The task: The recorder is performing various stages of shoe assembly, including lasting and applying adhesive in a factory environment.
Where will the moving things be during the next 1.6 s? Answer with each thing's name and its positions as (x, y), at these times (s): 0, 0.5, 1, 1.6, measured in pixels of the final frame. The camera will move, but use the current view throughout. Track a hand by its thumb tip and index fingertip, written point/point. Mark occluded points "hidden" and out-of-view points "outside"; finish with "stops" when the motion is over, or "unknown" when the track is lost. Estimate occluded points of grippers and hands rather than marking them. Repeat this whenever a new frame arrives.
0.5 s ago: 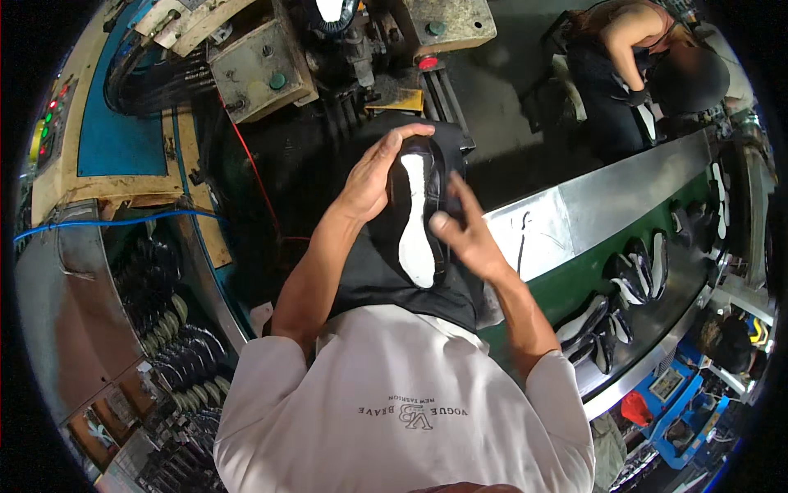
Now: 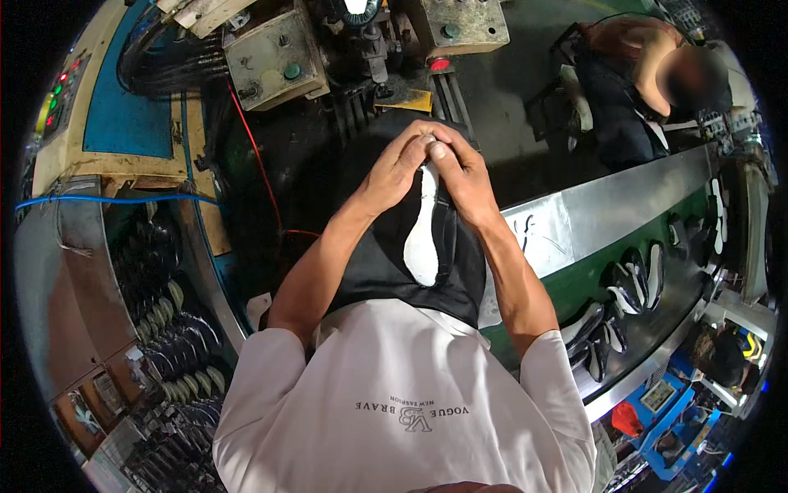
left hand: (426, 138)/(447, 141) (436, 151)/(451, 136) (445, 141)/(462, 132) (459, 148)/(473, 140)
right hand: (433, 146)/(422, 130) (441, 147)/(433, 137) (452, 141)/(440, 135) (454, 158)/(453, 139)

